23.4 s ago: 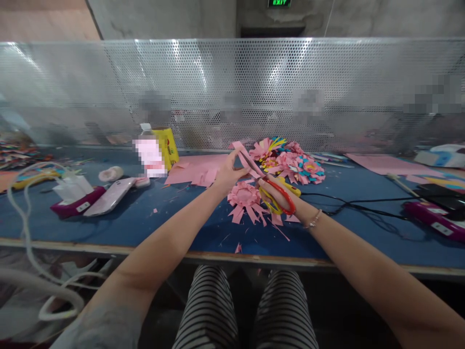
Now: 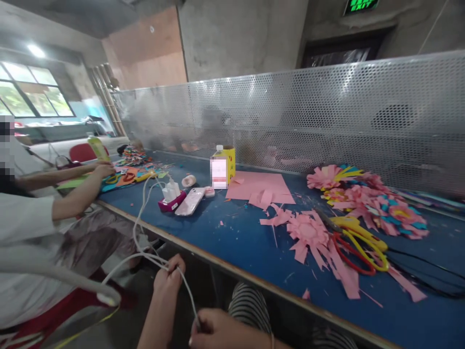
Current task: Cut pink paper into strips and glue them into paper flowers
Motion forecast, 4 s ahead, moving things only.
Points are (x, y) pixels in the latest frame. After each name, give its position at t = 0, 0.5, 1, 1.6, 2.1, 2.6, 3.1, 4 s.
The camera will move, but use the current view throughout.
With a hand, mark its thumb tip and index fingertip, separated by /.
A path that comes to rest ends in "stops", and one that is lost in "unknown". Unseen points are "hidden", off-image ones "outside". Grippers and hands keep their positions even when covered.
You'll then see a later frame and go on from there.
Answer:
white charging cable: (188, 291) (190, 308) (258, 278) (247, 261) (276, 272) (276, 280) (252, 260) (217, 230)
small pink earbud case: (209, 192) (209, 192) (209, 192) (211, 189) (230, 198) (245, 222) (222, 211) (192, 205)
left hand: (174, 257)/(162, 265) (133, 261)/(125, 280) (209, 306)/(216, 296) (216, 194)/(208, 190) (227, 204)/(232, 190) (234, 230)/(252, 214) (220, 219)/(227, 207) (297, 214)/(293, 209)

